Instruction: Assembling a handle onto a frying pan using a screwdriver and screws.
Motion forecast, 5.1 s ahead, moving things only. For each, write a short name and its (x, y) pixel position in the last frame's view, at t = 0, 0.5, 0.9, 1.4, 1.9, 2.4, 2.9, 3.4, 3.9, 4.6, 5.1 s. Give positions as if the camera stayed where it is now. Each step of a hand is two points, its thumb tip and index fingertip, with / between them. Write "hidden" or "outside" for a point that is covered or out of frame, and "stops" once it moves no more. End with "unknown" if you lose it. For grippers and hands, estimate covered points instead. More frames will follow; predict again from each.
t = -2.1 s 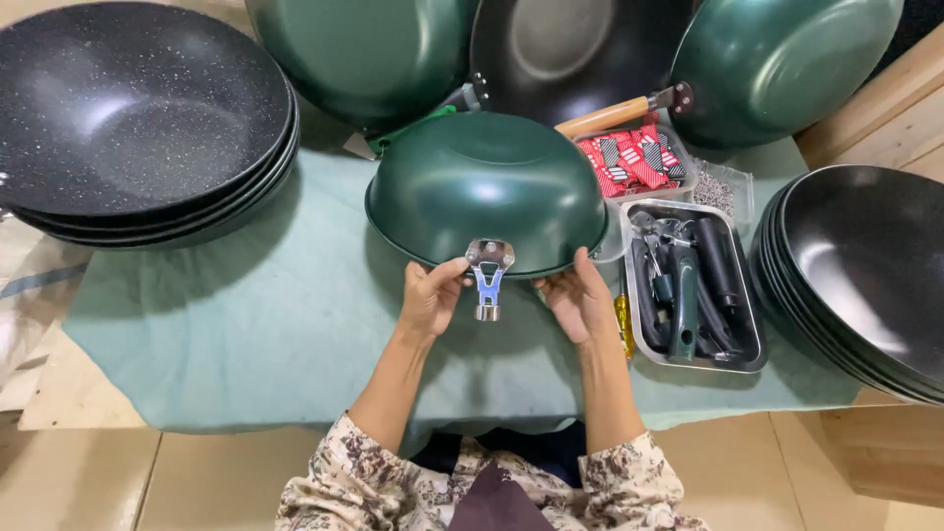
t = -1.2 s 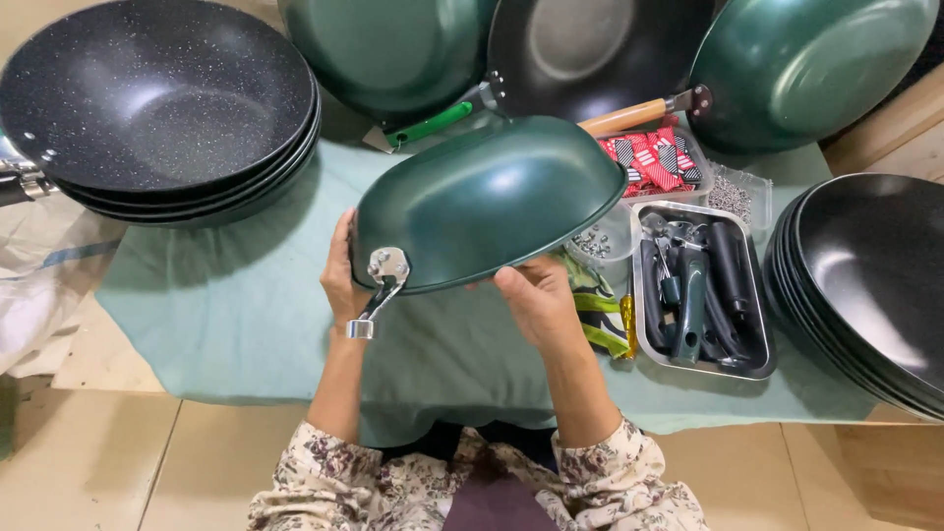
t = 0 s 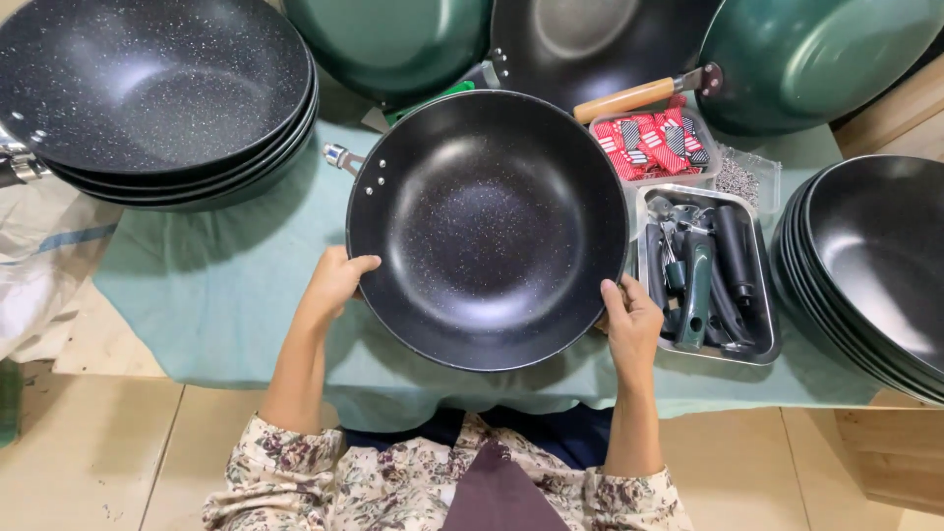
green frying pan with black interior and metal handle bracket: (487, 230) (469, 227) (467, 226) (465, 224) (465, 224) (465, 224) (465, 224) (465, 224) (479, 228) stops
yellow-handled screwdriver: (636, 303) (636, 303) (636, 303) (636, 303) (645, 290) (664, 363) (596, 299) (462, 185) (443, 183) stops
left hand: (381, 258)/(383, 267) (368, 252)/(368, 265) (364, 228)/(365, 250) (518, 299)/(539, 295) (622, 331)/(643, 320) (627, 350)/(644, 332) (577, 289)/(596, 266) (311, 177)/(322, 163) (366, 154)/(363, 173) stops
right hand: (606, 284)/(604, 276) (592, 254)/(587, 251) (585, 262)/(585, 246) (653, 308)/(653, 292) (628, 340)/(635, 325) (698, 426)/(709, 406) (673, 354)/(675, 345) (525, 199)/(523, 180) (498, 190)/(494, 174) stops

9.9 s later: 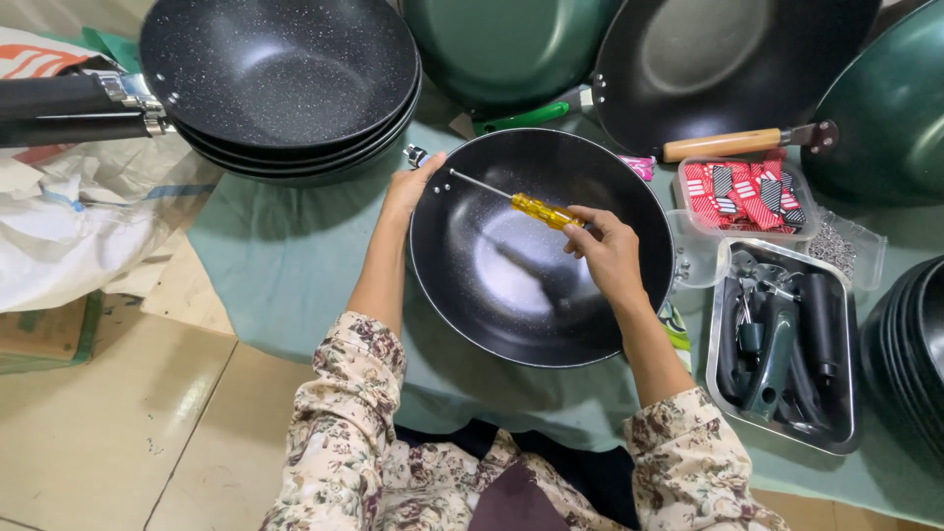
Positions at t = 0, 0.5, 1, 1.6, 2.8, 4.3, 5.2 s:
left hand: (459, 158)/(439, 184) (450, 160)/(430, 184) (448, 159)/(429, 184) stops

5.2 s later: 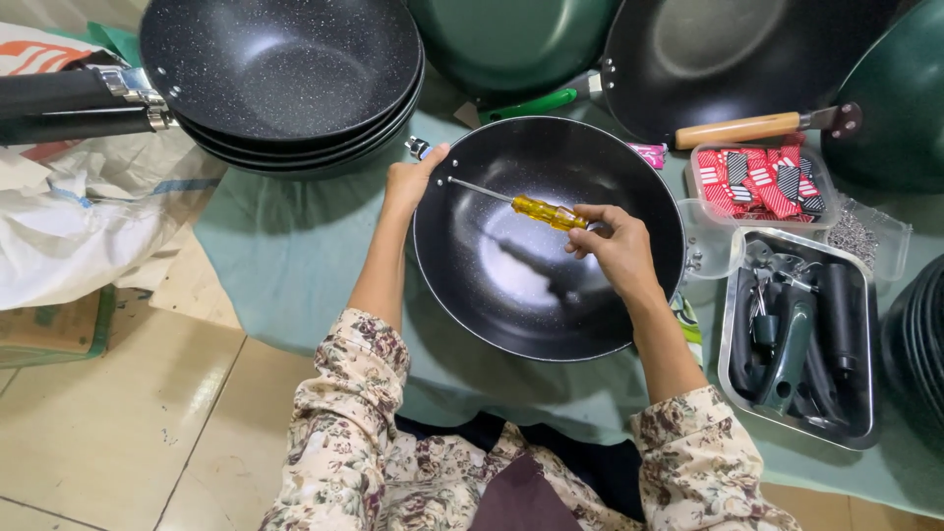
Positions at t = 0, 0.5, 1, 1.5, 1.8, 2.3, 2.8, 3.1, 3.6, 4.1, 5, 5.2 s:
left hand: (455, 152)/(429, 179) (456, 152)/(429, 179) (457, 152)/(430, 179) (456, 153)/(431, 179) (454, 153)/(429, 181) (449, 156)/(424, 186) (446, 156)/(424, 186) (444, 157)/(423, 185) (445, 156)/(421, 185) (446, 154)/(420, 184) (438, 155)/(417, 184) (420, 168)/(418, 193)
right hand: (572, 233)/(578, 213) (576, 220)/(574, 208) (581, 214)/(583, 201) (580, 219)/(583, 198) (582, 207)/(584, 193) (583, 201)/(581, 181) (582, 196)/(574, 190) (579, 210)/(579, 183) (580, 203)/(574, 193) (574, 213)/(575, 196) (583, 205)/(579, 192) (586, 204)/(582, 190)

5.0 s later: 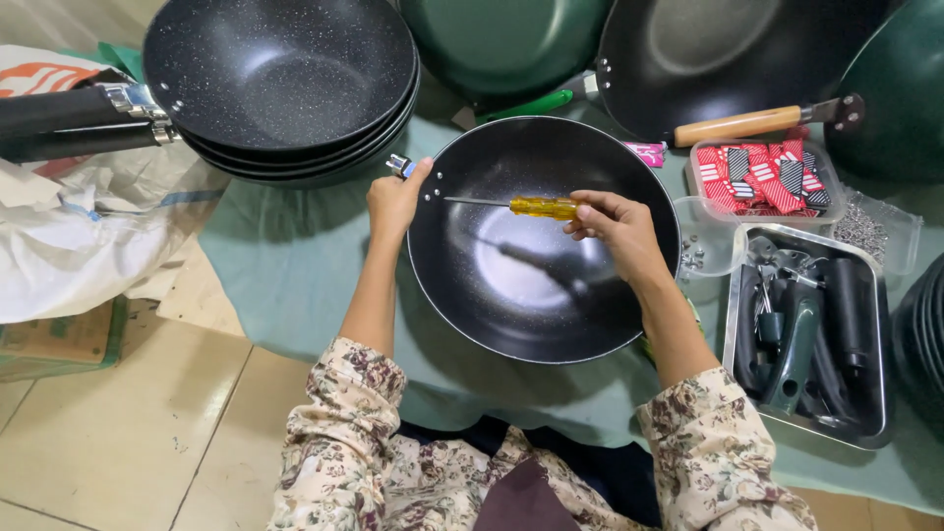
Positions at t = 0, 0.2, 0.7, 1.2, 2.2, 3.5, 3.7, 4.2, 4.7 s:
left hand: (433, 162)/(414, 192) (417, 176)/(416, 200) (411, 190)/(418, 211) (412, 191)/(416, 215) stops
right hand: (578, 208)/(574, 195) (580, 207)/(576, 193) (568, 210)/(565, 196) (564, 210)/(559, 198) (562, 219)/(559, 199) stops

